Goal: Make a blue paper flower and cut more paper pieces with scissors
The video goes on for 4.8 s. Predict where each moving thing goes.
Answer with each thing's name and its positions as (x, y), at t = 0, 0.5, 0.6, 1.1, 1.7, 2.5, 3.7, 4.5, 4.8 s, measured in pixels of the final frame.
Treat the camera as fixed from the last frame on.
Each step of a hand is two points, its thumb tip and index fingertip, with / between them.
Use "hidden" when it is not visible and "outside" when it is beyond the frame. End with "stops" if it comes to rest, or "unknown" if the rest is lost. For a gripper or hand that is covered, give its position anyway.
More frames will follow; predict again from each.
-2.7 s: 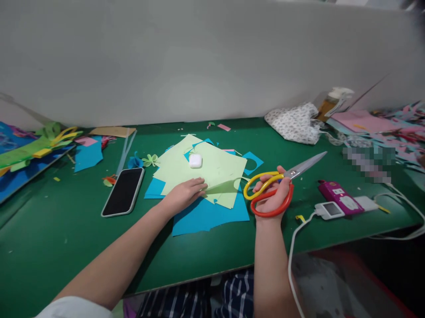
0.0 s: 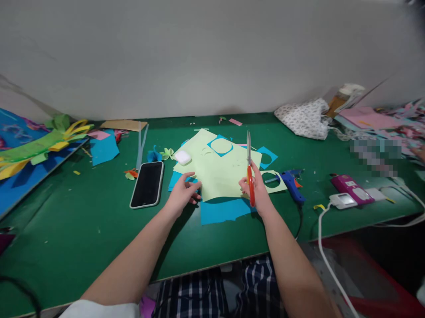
red and yellow scissors: (250, 174) (261, 182) (270, 203) (249, 256) (244, 251) (241, 245) (241, 247) (240, 238) (240, 237)
light green paper sheet with round hole: (222, 174) (225, 175) (226, 173) (227, 176) (227, 179) (228, 180) (228, 181) stops
left hand: (202, 180)/(196, 173) (212, 186)/(207, 179) (212, 188)/(205, 178) (212, 196)/(206, 185) (212, 200)/(207, 188) (212, 203)/(208, 191) (214, 207)/(209, 197) (216, 210)/(212, 201) (217, 209)/(213, 201)
right hand: (240, 182)/(251, 160) (270, 190)/(252, 177) (291, 220)/(257, 197) (251, 269)/(236, 247) (250, 257)/(232, 247) (245, 249)/(228, 241) (236, 253)/(232, 237) (242, 242)/(231, 233) (241, 239)/(231, 232)

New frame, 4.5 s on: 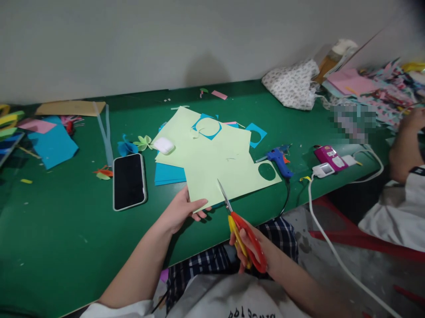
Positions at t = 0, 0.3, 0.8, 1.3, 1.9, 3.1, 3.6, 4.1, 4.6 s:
light green paper sheet with round hole: (220, 172) (221, 171) (220, 172) (221, 173) (220, 171) (212, 177) (214, 177) stops
left hand: (209, 200)/(204, 189) (211, 198)/(204, 189) (210, 199)/(204, 190) (210, 199)/(203, 189) (209, 198)/(203, 189) (212, 215)/(212, 212) (214, 217)/(215, 213) (215, 218)/(215, 215) (202, 212)/(204, 201)
right hand: (239, 229)/(226, 216) (237, 225)/(226, 216) (235, 226)/(227, 213) (234, 226)/(227, 215) (250, 233)/(229, 230) (248, 228)/(233, 236) (255, 229)/(232, 235) (248, 228)/(228, 220) (246, 227)/(229, 216)

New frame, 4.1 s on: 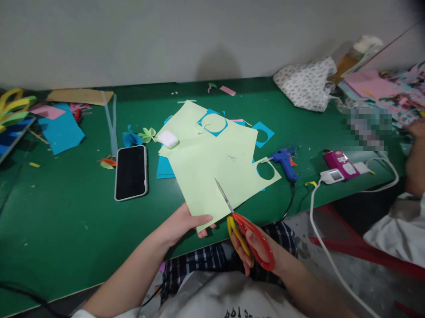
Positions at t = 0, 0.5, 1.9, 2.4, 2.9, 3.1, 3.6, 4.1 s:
red and yellow scissors: (237, 221) (238, 221) hidden hidden (252, 242) (252, 240) (250, 238) (252, 236)
light green paper sheet with round hole: (216, 174) (217, 176) (205, 170) (208, 163) (213, 165) (211, 166) (209, 165) (216, 170)
left hand: (214, 216)/(214, 213) (202, 210)/(204, 198) (184, 172)/(182, 168) (192, 183)/(186, 176) (194, 187)/(187, 180) (193, 187)/(187, 178) (194, 186)/(186, 178) (199, 189)/(193, 182)

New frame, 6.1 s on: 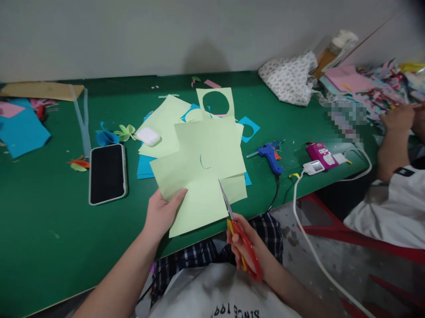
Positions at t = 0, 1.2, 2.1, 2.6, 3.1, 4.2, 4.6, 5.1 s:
red and yellow scissors: (236, 228) (248, 212) (248, 206) (246, 196) (240, 191) (245, 189) stops
light green paper sheet with round hole: (204, 169) (201, 171) (201, 167) (194, 152) (192, 149) (195, 152) stops
white earbud case: (148, 136) (148, 136) (148, 136) (148, 136) (148, 136) (144, 131) (182, 152) (179, 158)
small light green paper square: (234, 189) (215, 211) (223, 254) (223, 254) (223, 254) (220, 228) (220, 218) (209, 155)
left hand: (185, 189)/(180, 183) (178, 177)/(179, 174) (179, 172)/(180, 171) (173, 162)/(160, 144) (166, 162)/(147, 144) (154, 134)/(144, 121) (187, 157)/(185, 140) (193, 158)/(194, 146)
right hand: (232, 234)/(225, 218) (248, 231)/(236, 200) (249, 227)/(236, 195) (241, 210)/(238, 184) (243, 196)/(234, 181) unknown

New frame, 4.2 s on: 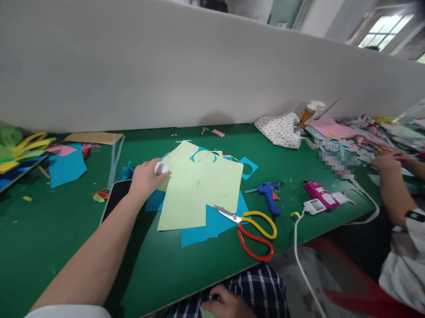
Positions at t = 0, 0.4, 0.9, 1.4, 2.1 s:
red and yellow scissors: (246, 226) (246, 226) (246, 226) (246, 224) (247, 205)
white earbud case: (161, 169) (190, 187) (186, 193) (183, 188) (183, 188)
small light green paper square: (220, 272) (220, 260) (213, 190) (217, 181) (217, 181)
left hand: (168, 171)/(163, 161) (193, 192)/(193, 177) (199, 193)/(200, 182) (215, 217)/(219, 195) (221, 215)/(220, 190)

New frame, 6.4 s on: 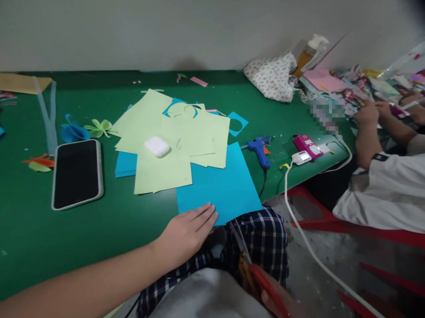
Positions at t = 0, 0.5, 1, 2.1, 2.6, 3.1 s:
left hand: (206, 227)/(218, 216) (209, 229)/(221, 218) (209, 230)/(222, 219) (221, 277)/(229, 268) (219, 254)/(223, 246) (219, 254)/(224, 246)

